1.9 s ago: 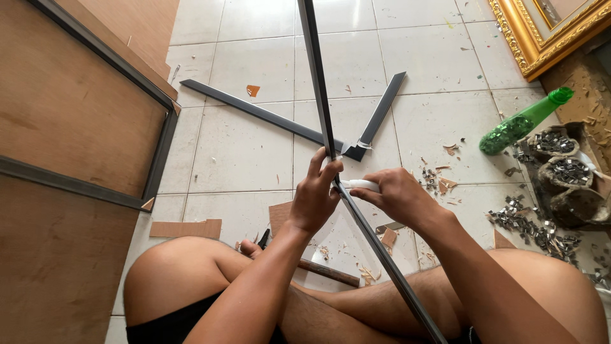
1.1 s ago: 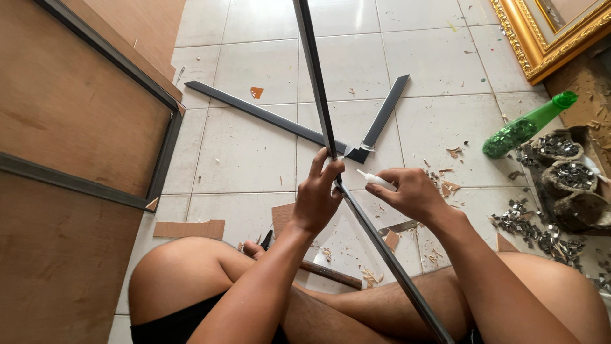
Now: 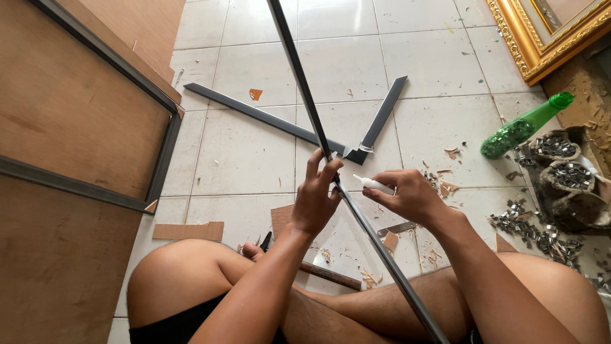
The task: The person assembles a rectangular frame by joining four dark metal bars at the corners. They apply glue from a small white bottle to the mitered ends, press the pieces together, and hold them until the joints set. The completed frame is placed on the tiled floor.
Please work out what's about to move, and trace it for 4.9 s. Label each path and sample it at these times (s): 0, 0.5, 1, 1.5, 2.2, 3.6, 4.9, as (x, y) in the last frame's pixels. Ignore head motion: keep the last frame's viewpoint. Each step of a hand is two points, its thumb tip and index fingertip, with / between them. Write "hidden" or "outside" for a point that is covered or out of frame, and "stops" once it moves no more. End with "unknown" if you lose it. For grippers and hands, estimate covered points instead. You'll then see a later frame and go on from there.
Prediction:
L-shaped dark frame half: (305, 96) (256, 102) (247, 109) (249, 108) (248, 108) (245, 108) (227, 110)
small white glue bottle: (375, 185) (375, 186) (378, 185) (378, 186) (379, 185) (381, 183) (401, 165)
left hand: (335, 187)/(342, 167) (333, 188)/(341, 175) (347, 191)/(337, 171) (345, 188)/(340, 172) (342, 188)/(341, 172) (356, 194)/(334, 173) (344, 188)/(325, 171)
right hand: (369, 190)/(367, 185) (369, 191)/(368, 188) (367, 192)/(364, 188) (370, 191)/(369, 188) (368, 191)/(373, 191) (372, 187)/(374, 189) (392, 168)/(396, 160)

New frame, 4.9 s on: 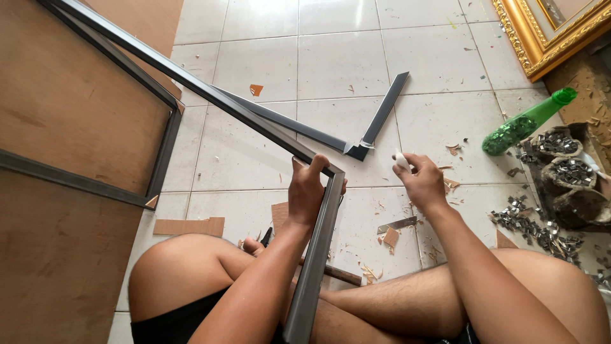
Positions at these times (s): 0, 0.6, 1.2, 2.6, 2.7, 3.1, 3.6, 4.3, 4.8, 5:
L-shaped dark frame half: (227, 105) (231, 109) (287, 87) (255, 119) (259, 123) (286, 121) (258, 104) (314, 118) (341, 85) (348, 92)
L-shaped dark frame half: (277, 118) (277, 118) (277, 118) (277, 118) (277, 118) (277, 118) (246, 72) (212, 87) (227, 106) (244, 101)
left hand: (345, 185)/(326, 167) (330, 187)/(320, 171) (349, 169)/(311, 144) (296, 128)/(290, 126) (304, 131)/(294, 128) (360, 161)/(350, 132) (334, 161)/(330, 139) (315, 105)/(319, 81) (312, 178)/(328, 162) (309, 186)/(327, 174)
right hand: (393, 165)/(397, 157) (388, 185)/(400, 160) (390, 155)/(374, 154) (395, 164)/(386, 160) (405, 154)/(397, 156) (397, 120)/(386, 130) (372, 94)/(367, 107) (341, 85)/(317, 107) (352, 156)/(355, 158) (362, 163)/(368, 155)

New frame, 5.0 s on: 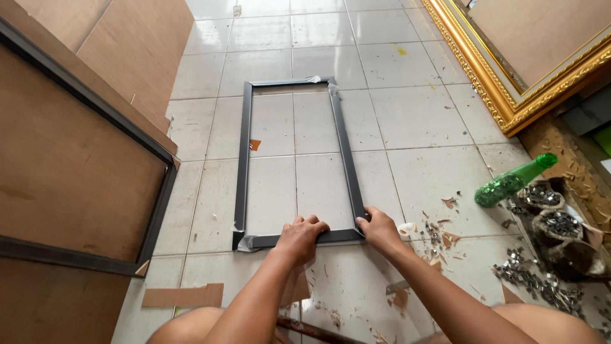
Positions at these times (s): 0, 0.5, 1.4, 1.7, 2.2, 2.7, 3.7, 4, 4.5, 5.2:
L-shaped dark frame half: (345, 151) (348, 164) (348, 158) (348, 157) (349, 159) (348, 158) (346, 157) (347, 158) (348, 162) (348, 163)
left hand: (309, 244)/(327, 230) (329, 254)/(334, 240) (354, 243)/(356, 234) (360, 241)/(358, 240) (344, 234)/(340, 235) (328, 237)/(329, 231) (342, 227)/(337, 211) (349, 227)/(340, 211) (351, 229)/(337, 222) (347, 234)/(358, 226)
right hand: (360, 217)/(364, 208) (383, 246)/(374, 235) (379, 256)/(361, 238) (380, 253)/(363, 232) (357, 247)/(357, 231) (369, 250)/(373, 256) (355, 238)/(359, 210) (361, 233)/(364, 212) (366, 238)/(365, 224) (370, 246)/(362, 225)

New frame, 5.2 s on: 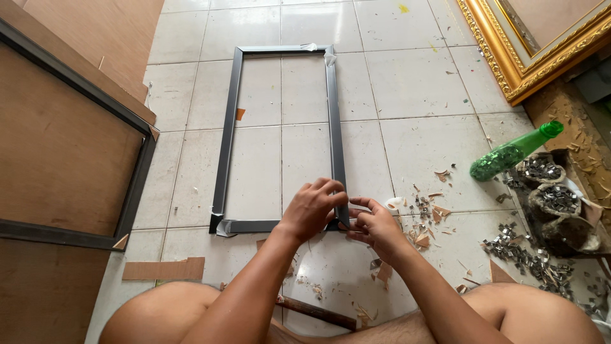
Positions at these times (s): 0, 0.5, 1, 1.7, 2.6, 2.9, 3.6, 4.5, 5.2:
left hand: (333, 211)/(344, 203) (340, 208)/(340, 205) (341, 197)/(343, 196) (335, 210)/(339, 186) (338, 234)/(332, 221) stops
right hand: (357, 224)/(350, 201) (361, 225)/(350, 202) (349, 209)/(348, 212) (350, 210)/(353, 213) (348, 215)/(354, 227) (349, 215)/(351, 227) (347, 211)/(351, 227) (346, 212)/(353, 230) (351, 210)/(353, 227)

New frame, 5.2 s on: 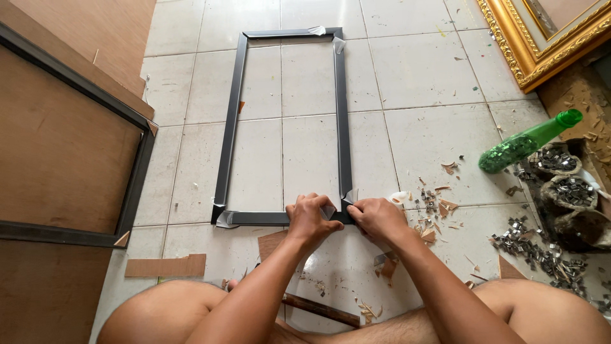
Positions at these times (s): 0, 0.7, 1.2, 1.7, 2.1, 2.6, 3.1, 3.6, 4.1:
small white glue bottle: (399, 197) (399, 197) (400, 200) (385, 221) (367, 221) (377, 227) (383, 224) (385, 221) (374, 235)
left hand: (341, 225)/(335, 213) (343, 226)/(355, 209) stops
right hand: (353, 204)/(355, 222) (356, 226)/(355, 229) (394, 203)/(399, 188) (370, 222)/(375, 221) (355, 225)/(361, 225) (361, 233)/(365, 232) (359, 230)/(372, 227) (368, 229)/(377, 222) (366, 244)/(372, 233)

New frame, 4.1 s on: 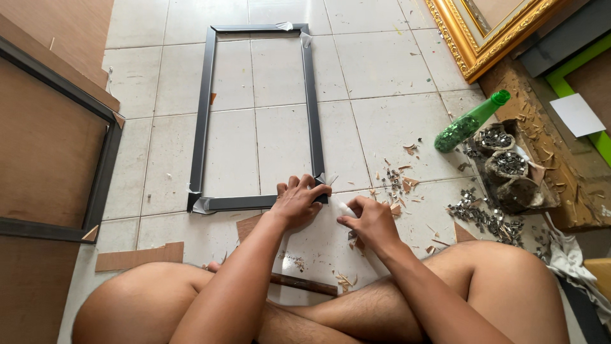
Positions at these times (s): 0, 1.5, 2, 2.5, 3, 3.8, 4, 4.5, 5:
small white glue bottle: (347, 209) (342, 214) (343, 212) (343, 211) (342, 210) (369, 172) stops
right hand: (341, 219)/(346, 209) (339, 218)/(347, 217) (339, 214)/(347, 215) (337, 215)/(348, 214) (338, 215)/(347, 214) (365, 174)/(369, 166) (361, 175)/(365, 166) (329, 207)/(334, 198) (339, 202)/(336, 198)

